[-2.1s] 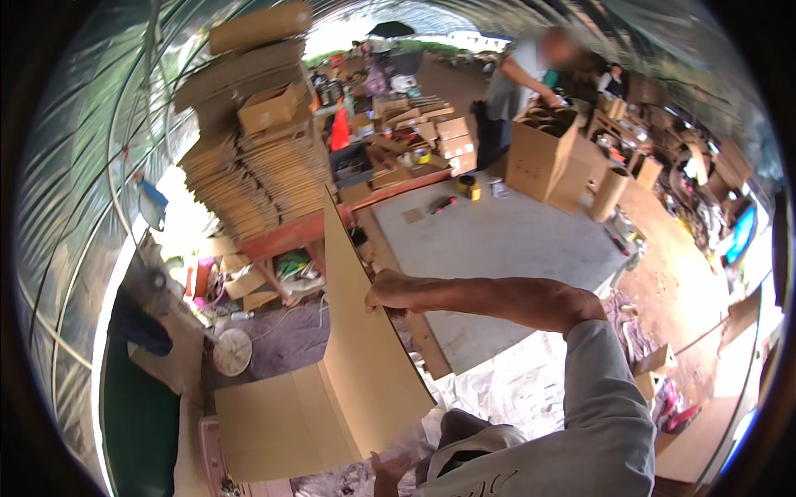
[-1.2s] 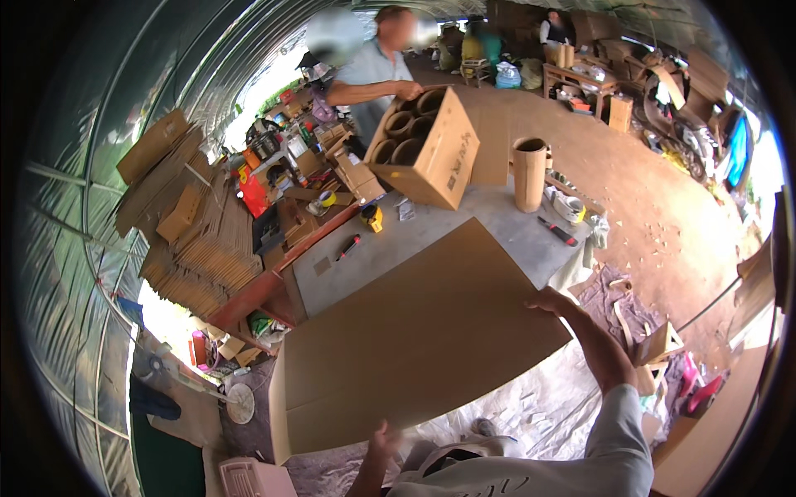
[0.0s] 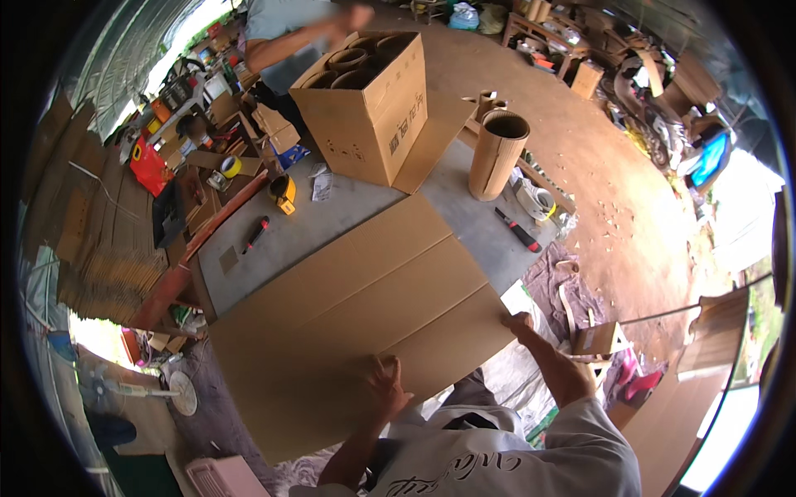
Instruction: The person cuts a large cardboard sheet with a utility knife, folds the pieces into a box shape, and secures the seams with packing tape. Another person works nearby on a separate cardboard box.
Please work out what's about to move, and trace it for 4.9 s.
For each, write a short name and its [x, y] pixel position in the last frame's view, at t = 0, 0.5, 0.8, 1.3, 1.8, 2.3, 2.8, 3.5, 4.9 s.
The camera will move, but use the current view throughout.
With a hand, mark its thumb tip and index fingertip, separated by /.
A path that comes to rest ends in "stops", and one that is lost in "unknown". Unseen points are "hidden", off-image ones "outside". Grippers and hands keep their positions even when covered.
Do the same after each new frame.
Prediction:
corrugated cardboard tube: [496, 157] [496, 157] [489, 158] [429, 245] [412, 277] [410, 277] [416, 280] [419, 285] [418, 287]
left hand: [414, 395]/[396, 359] [408, 388]/[388, 357] [427, 382]/[395, 351] [422, 385]/[393, 354] [420, 381]/[396, 356] [429, 289]/[419, 241] [431, 289]/[429, 246] [436, 296]/[438, 250] [438, 294]/[438, 250]
right hand: [501, 320]/[509, 325] [528, 174]/[534, 152] [500, 162]/[505, 151] [413, 273]/[410, 266] [453, 286]/[450, 273] [517, 257]/[523, 240] [512, 256]/[520, 237] [512, 256]/[520, 237] [512, 256]/[514, 250]

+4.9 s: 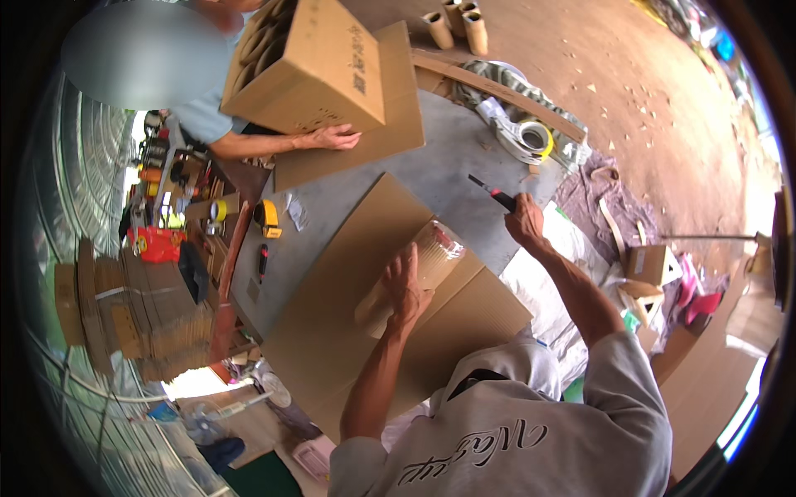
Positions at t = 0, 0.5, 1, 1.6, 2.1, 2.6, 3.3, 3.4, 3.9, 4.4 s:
corrugated cardboard tube: [413, 276] [420, 274] [428, 267] [423, 271] [423, 270] [425, 270] [423, 267] [420, 269] [397, 262] [472, 135]
red and black utility knife: [499, 196] [480, 317] [400, 351] [389, 337] [387, 335] [378, 340] [497, 301] [503, 252] [478, 191] hidden
left hand: [429, 287]/[411, 245] [425, 285]/[413, 254] [427, 265]/[417, 245] [421, 265]/[413, 249] [423, 267]/[413, 248] [426, 269]/[414, 247] [421, 282]/[404, 258] [415, 296]/[392, 274] [406, 275]/[371, 263] [525, 159]/[516, 137]
right hand: [513, 212]/[515, 204] [492, 307]/[496, 326] [426, 364]/[440, 360] [405, 332]/[405, 330] [405, 345]/[404, 326] [391, 336]/[388, 343] [498, 305]/[505, 297] [502, 261]/[511, 254] [480, 195]/[483, 199] [515, 166]/[515, 171]

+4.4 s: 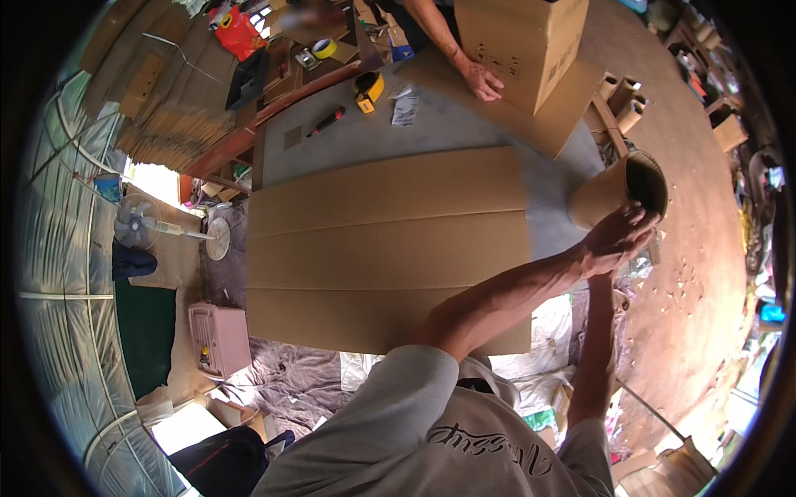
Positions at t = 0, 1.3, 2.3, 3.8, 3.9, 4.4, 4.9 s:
large cardboard sheet: [392, 251] [383, 236] [382, 235] [367, 240] stops
corrugated cardboard tube: [617, 195] [585, 190] stops
red and black utility knife: hidden [478, 267] [450, 270] [398, 154] [400, 154] [398, 154] [397, 147]
left hand: [640, 246]/[647, 228] [398, 229]/[390, 214] [395, 209]/[389, 209] [341, 223]/[330, 203] stops
right hand: [601, 239]/[596, 241] [470, 278]/[477, 279] [449, 285]/[459, 274] [395, 154]/[397, 157] [395, 154]/[397, 156] [394, 152]/[394, 147] [391, 145]/[392, 145]

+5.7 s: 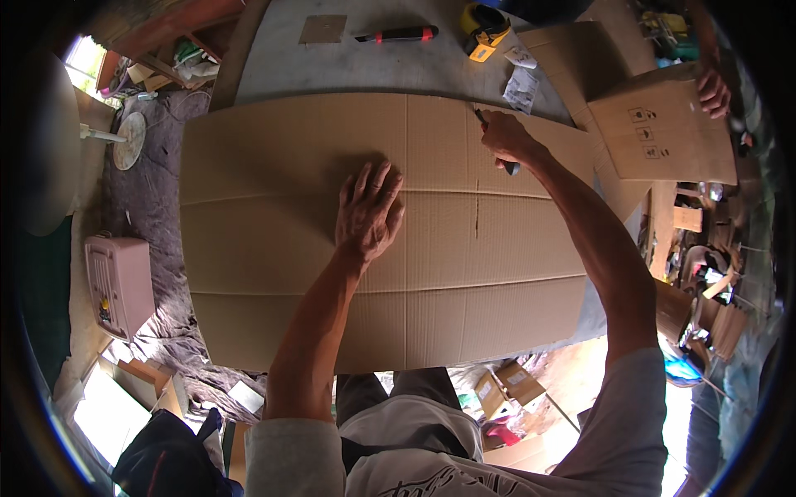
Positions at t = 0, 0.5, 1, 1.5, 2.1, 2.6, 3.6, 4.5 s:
red and black utility knife: [496, 140] [495, 170] [495, 208] [495, 223] [494, 226] [492, 256] [482, 305] [475, 310]
left hand: [398, 209]/[399, 179] [399, 207]/[398, 176] [399, 205]/[399, 175] [401, 205]/[400, 176] [423, 266]/[417, 230] unknown
right hand: [489, 137]/[488, 134] [489, 167]/[487, 162] [490, 208]/[486, 197] [490, 222]/[489, 215] [488, 223]/[487, 216] [489, 256]/[485, 245] [479, 301]/[480, 290] [474, 307]/[475, 296]

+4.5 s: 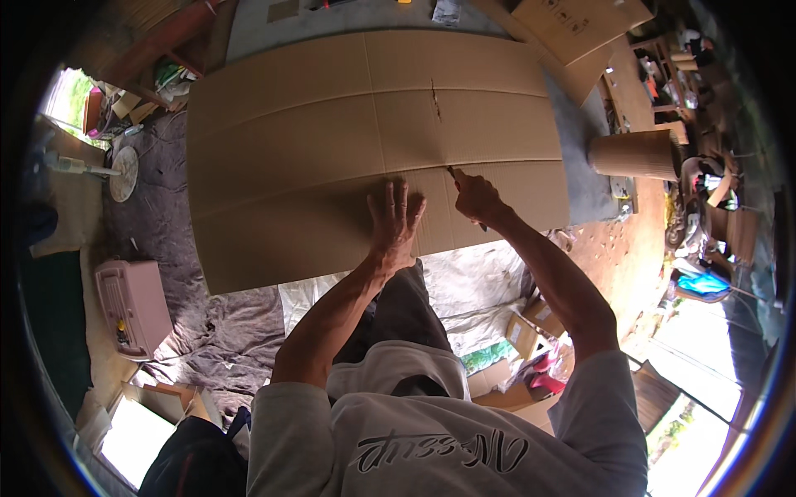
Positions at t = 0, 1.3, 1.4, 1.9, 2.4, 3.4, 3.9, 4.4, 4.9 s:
large cardboard sheet: [371, 142] [371, 142] [371, 142] [371, 142] [399, 134] [356, 106] [449, 111] [470, 92] [326, 126]
red and black utility knife: [466, 196] [471, 225] [472, 228] [502, 313] [533, 232] [486, 216] [598, 196] [631, 199] [357, 267]
right hand: [463, 192]/[462, 183] [468, 226]/[465, 212] [468, 228]/[465, 212] [488, 309]/[493, 314] [519, 219]/[521, 223] [468, 213]/[469, 212] [571, 192]/[579, 202] [596, 188]/[601, 199] [369, 269]/[369, 261]

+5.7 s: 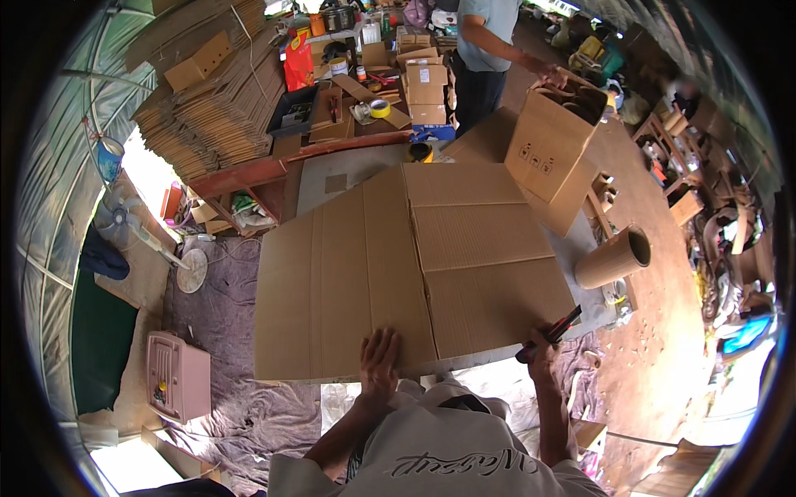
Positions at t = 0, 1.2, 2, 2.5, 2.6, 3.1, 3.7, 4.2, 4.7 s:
large cardboard sheet: [354, 286] [333, 285] [372, 294] [379, 293] stops
smaller cardboard panel: [488, 258] [490, 274] [504, 284] [511, 288] stops
corrugated cardboard tube: [613, 257] [613, 257] [613, 257] [613, 257] [613, 257] [613, 257] [603, 244] [523, 266] [506, 285]
red and black utility knife: [552, 333] [551, 340] [558, 358] [548, 340] [559, 327] [588, 303] stops
left hand: [388, 362]/[396, 337] [391, 357]/[398, 341] [430, 364]/[433, 346] [441, 336]/[437, 313] [442, 335]/[438, 312] [442, 345]/[437, 321] [476, 365]/[468, 345] [482, 371]/[468, 355] [478, 372]/[467, 359]
right hand: [536, 330]/[539, 330] [535, 334]/[541, 331] [539, 354]/[541, 352] [538, 343]/[544, 342] [550, 336]/[556, 333] [608, 294]/[628, 282] [610, 254]/[621, 252] [570, 262]/[565, 266] [554, 287]/[547, 291]

